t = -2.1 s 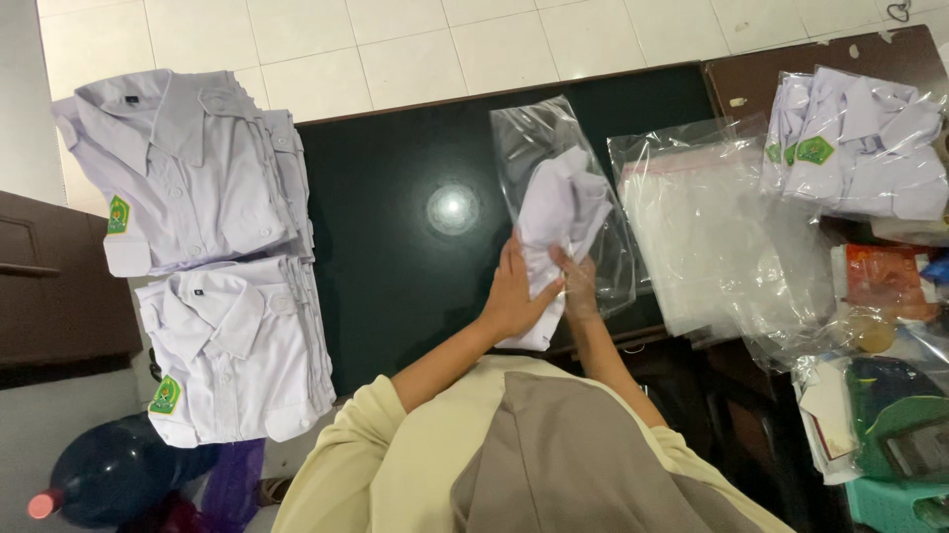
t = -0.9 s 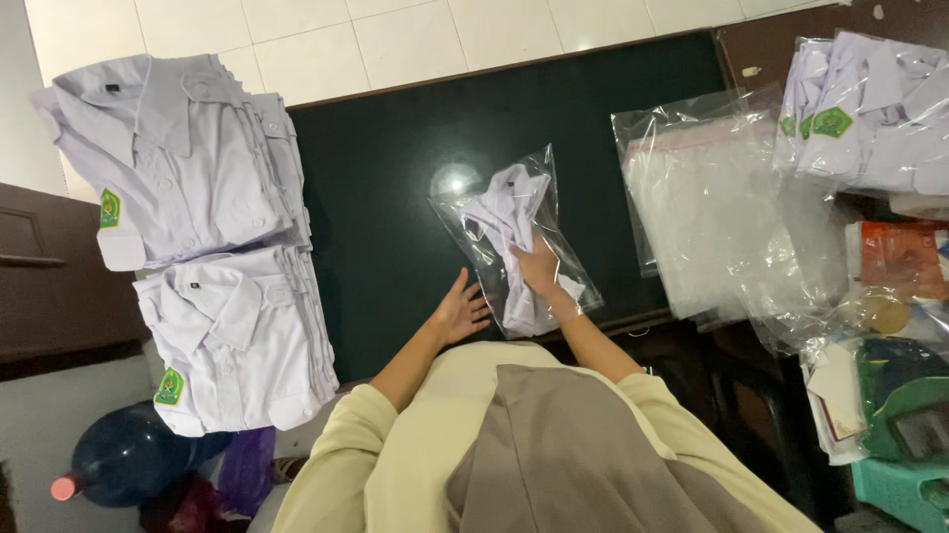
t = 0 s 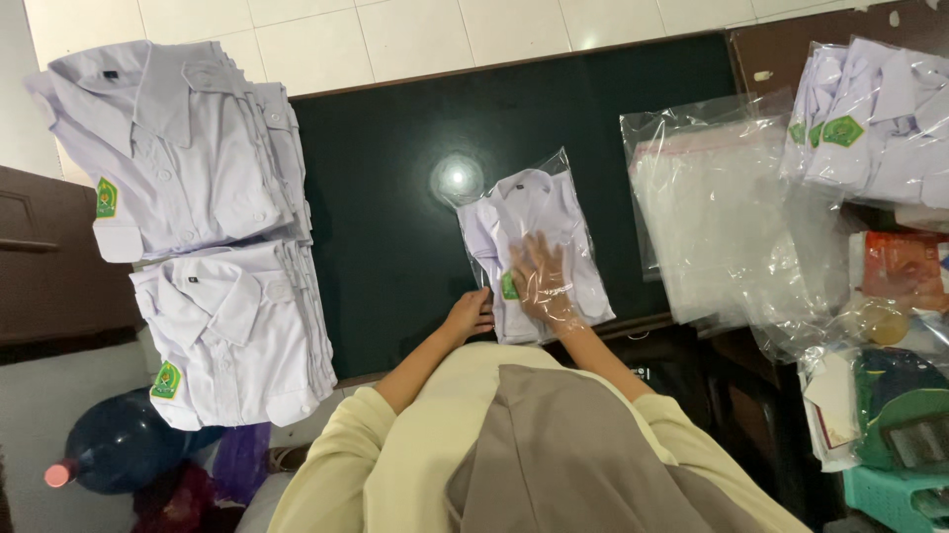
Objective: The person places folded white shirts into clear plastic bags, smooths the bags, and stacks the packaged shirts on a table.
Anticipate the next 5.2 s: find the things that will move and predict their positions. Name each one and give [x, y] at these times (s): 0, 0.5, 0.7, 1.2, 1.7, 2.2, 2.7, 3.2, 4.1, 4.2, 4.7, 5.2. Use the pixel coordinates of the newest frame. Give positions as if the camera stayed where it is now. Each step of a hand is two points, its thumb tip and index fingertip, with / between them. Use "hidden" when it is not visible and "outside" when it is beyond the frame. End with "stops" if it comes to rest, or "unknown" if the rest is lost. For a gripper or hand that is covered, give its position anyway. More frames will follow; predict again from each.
folded white shirt: [534, 256] [522, 256] [520, 251] [523, 248] [520, 237] [517, 233] [492, 193] [482, 210] [467, 255] [463, 232] [459, 185] [457, 233]
clear plastic bag: [534, 249] [519, 248] [519, 245] [523, 244] [520, 234] [516, 230] [493, 186] [479, 206] [467, 255] [463, 232] [459, 188] [456, 230]
left hand: [495, 292]/[492, 300] [498, 291]/[482, 295] [494, 296]/[479, 294] [495, 296]/[480, 295] [507, 317]/[481, 296] [517, 308]/[497, 293] [582, 273]/[553, 242] [486, 306]/[442, 286] [406, 279]/[399, 260] [392, 243]/[393, 230] [415, 264]/[406, 251] [436, 334]/[435, 302]
right hand: [510, 274]/[514, 241] [466, 260]/[455, 233] [480, 257]/[473, 228] [520, 289]/[542, 248] [526, 316]/[513, 283] [511, 320]/[522, 264] [520, 261]/[534, 252] [515, 272]/[522, 293] [564, 251]/[566, 242] [561, 217]/[564, 209] [555, 241]/[570, 224] [517, 314]/[508, 290]

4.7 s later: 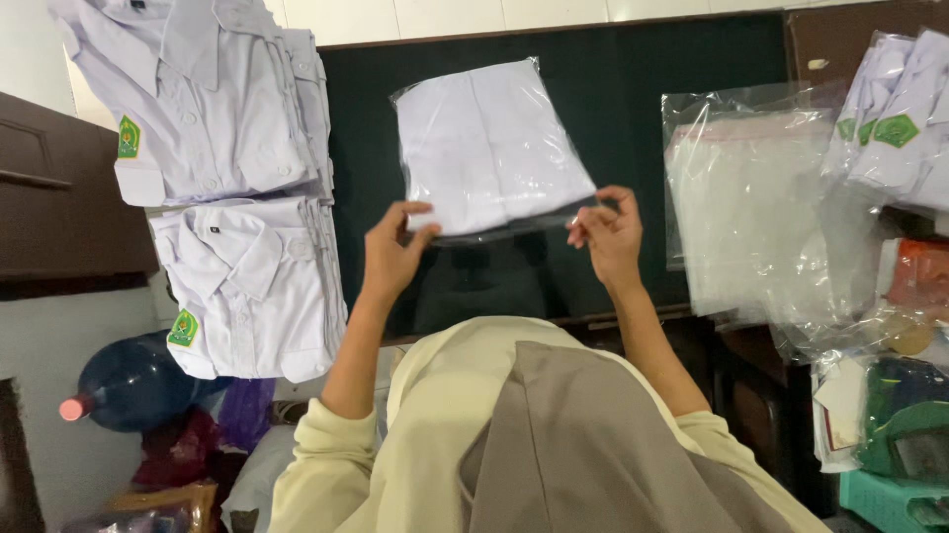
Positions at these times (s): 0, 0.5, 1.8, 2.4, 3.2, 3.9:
folded white shirt: [489, 151] [478, 202] [472, 185] [480, 171] [478, 164] [480, 213]
clear plastic bag: [489, 154] [476, 199] [471, 182] [479, 168] [477, 161] [478, 209]
left hand: [437, 230]/[429, 215] [447, 303]/[450, 271] [452, 278]/[447, 280] [509, 235]/[505, 239] [497, 269]/[503, 244] [504, 301]/[502, 293]
right hand: [582, 218]/[599, 202] [531, 290]/[524, 265] [530, 262]/[536, 264] [541, 258]/[537, 256] [527, 254]/[535, 245] [537, 285]/[542, 286]

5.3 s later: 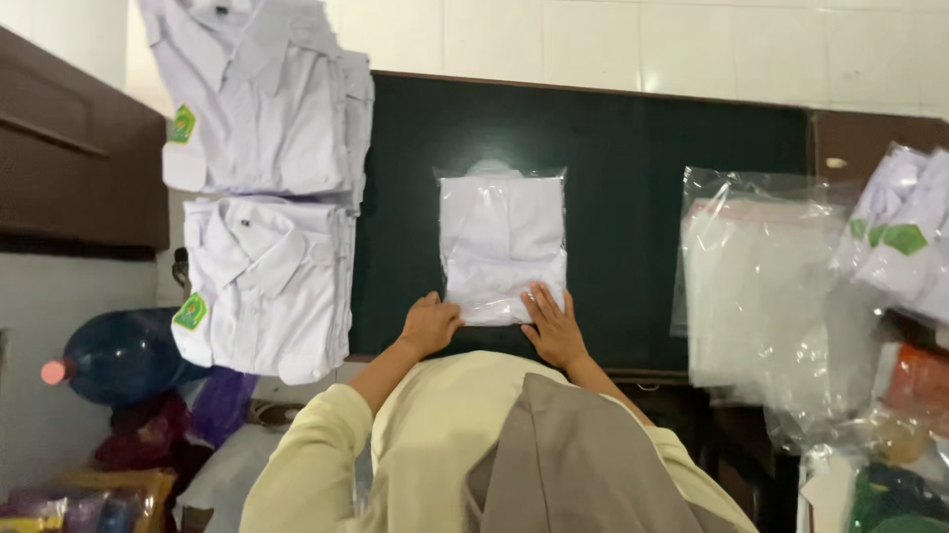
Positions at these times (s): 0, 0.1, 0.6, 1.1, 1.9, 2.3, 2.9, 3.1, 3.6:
left hand: [463, 330]/[451, 330] [464, 328]/[450, 328] [466, 319]/[471, 316] [451, 335]/[473, 324] [452, 324]/[473, 317] [467, 324]/[477, 316] [472, 333]/[477, 326] [472, 326]/[477, 325] [477, 319]/[486, 317]
right hand: [521, 334]/[521, 300] [522, 332]/[521, 299] [529, 322]/[518, 300] [534, 321]/[520, 300] [547, 320]/[525, 304] [544, 328]/[517, 323] [531, 339]/[521, 315] [536, 327]/[523, 315] [542, 310]/[533, 312]

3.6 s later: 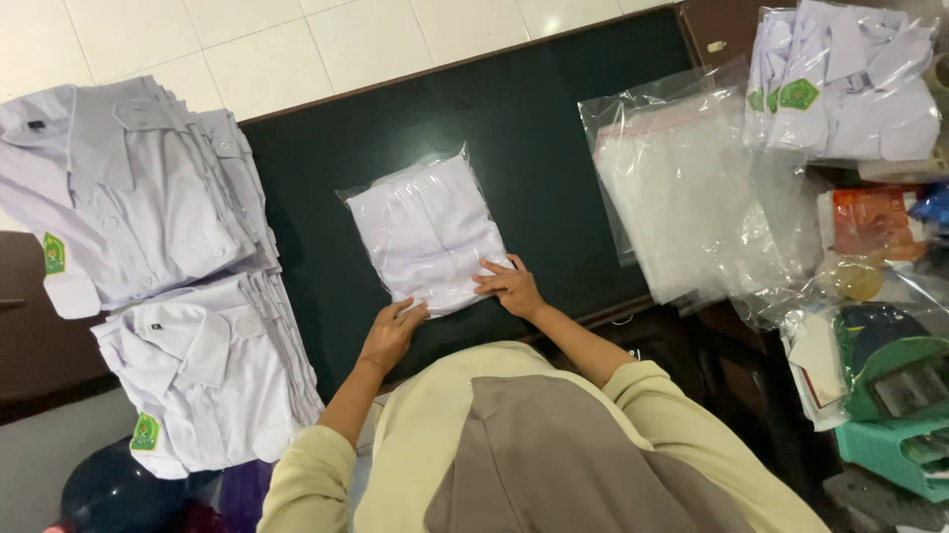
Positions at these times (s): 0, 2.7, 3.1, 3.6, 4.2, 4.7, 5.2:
folded white shirt: [429, 235] hidden hidden hidden [853, 91] stops
clear plastic bag: [427, 232] hidden hidden hidden [851, 89] stops
folded white shirt: [197, 379] [200, 386] [202, 387] [308, 341] [446, 264] [437, 265] [445, 266]
left hand: [423, 326]/[431, 320] [282, 427]/[316, 433] [269, 439]/[286, 441] [371, 403]/[408, 384] [419, 310]/[393, 322] [382, 322]/[380, 335] [434, 351]/[430, 317]

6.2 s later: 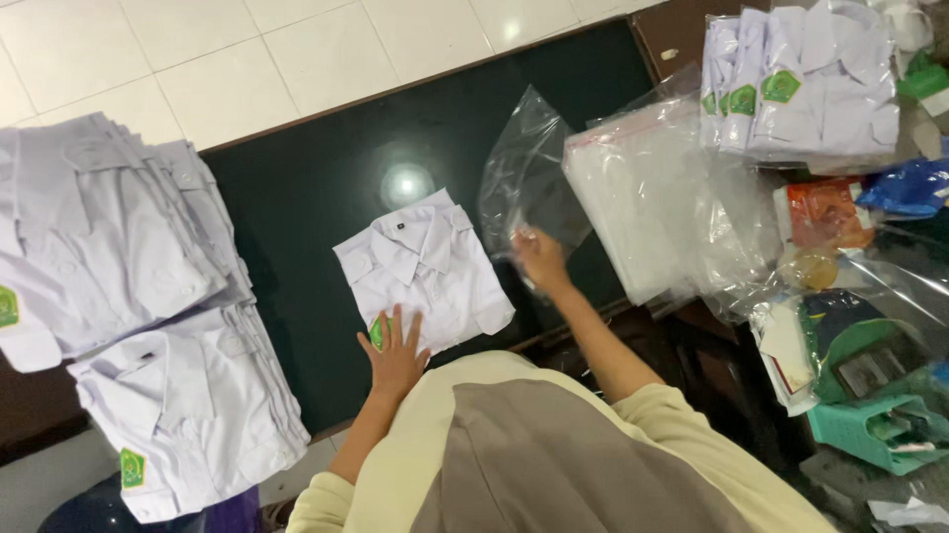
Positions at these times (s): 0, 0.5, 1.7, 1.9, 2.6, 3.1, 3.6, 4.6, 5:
folded white shirt: [424, 275] [424, 275] [477, 277] [487, 288] [497, 281] [490, 283] [535, 287] [460, 330] [486, 308]
clear plastic bag: [529, 185] [348, 274] [331, 308] [331, 308] [331, 308] [331, 308] [341, 311] [356, 244] [346, 251]
left hand: [429, 357]/[418, 321] [338, 358]/[340, 343] [405, 364]/[401, 364] [465, 320]/[461, 306] [478, 290]/[467, 285] [493, 306]/[489, 293] [365, 412]/[368, 377] [416, 307]/[417, 299] [398, 296]/[406, 286]
right hand: [515, 242]/[521, 253] [426, 314]/[432, 283] [487, 273]/[533, 252] [497, 287]/[526, 269] [506, 296]/[532, 269] [487, 305]/[514, 268] [532, 287]/[536, 283] [472, 349]/[466, 335] [492, 326]/[489, 308]

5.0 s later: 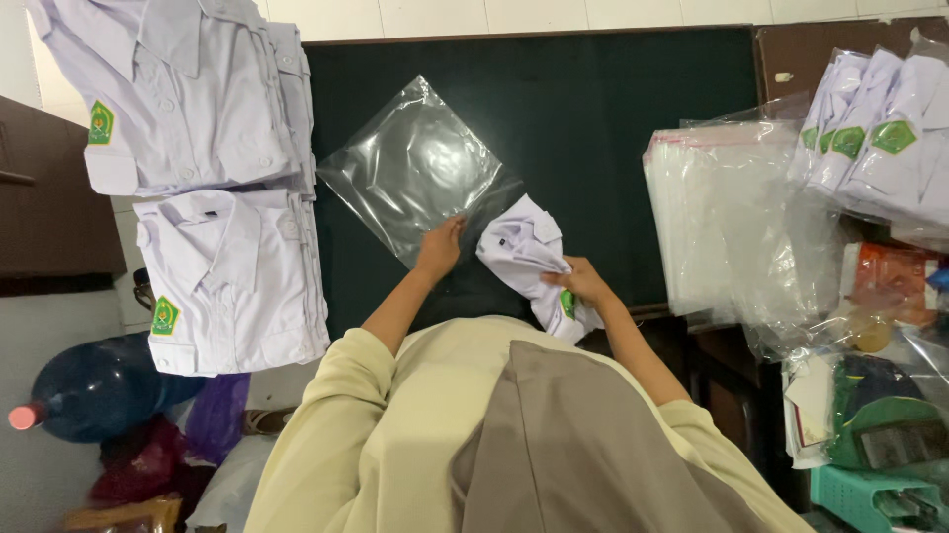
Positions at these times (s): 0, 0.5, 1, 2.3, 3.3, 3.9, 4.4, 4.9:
folded white shirt: [537, 269] [513, 268] [519, 257] [560, 212] [624, 204] [559, 198] [536, 217] [550, 232]
clear plastic bag: [420, 175] [419, 196] [430, 189] [572, 178] [630, 197] [561, 194] [542, 209] [553, 228]
left hand: [459, 231]/[466, 225] [461, 240]/[466, 245] [485, 249]/[489, 225] [581, 298]/[550, 239] [583, 275]/[551, 237] [466, 229]/[481, 246] [520, 263]/[520, 265] [513, 280]/[522, 279]
right hand: [540, 287]/[540, 270] [514, 281]/[515, 265] [529, 284]/[524, 258] [549, 233]/[559, 227] [578, 156]/[572, 178] [548, 199]/[564, 197] [543, 210]/[589, 191] [561, 245]/[587, 216]

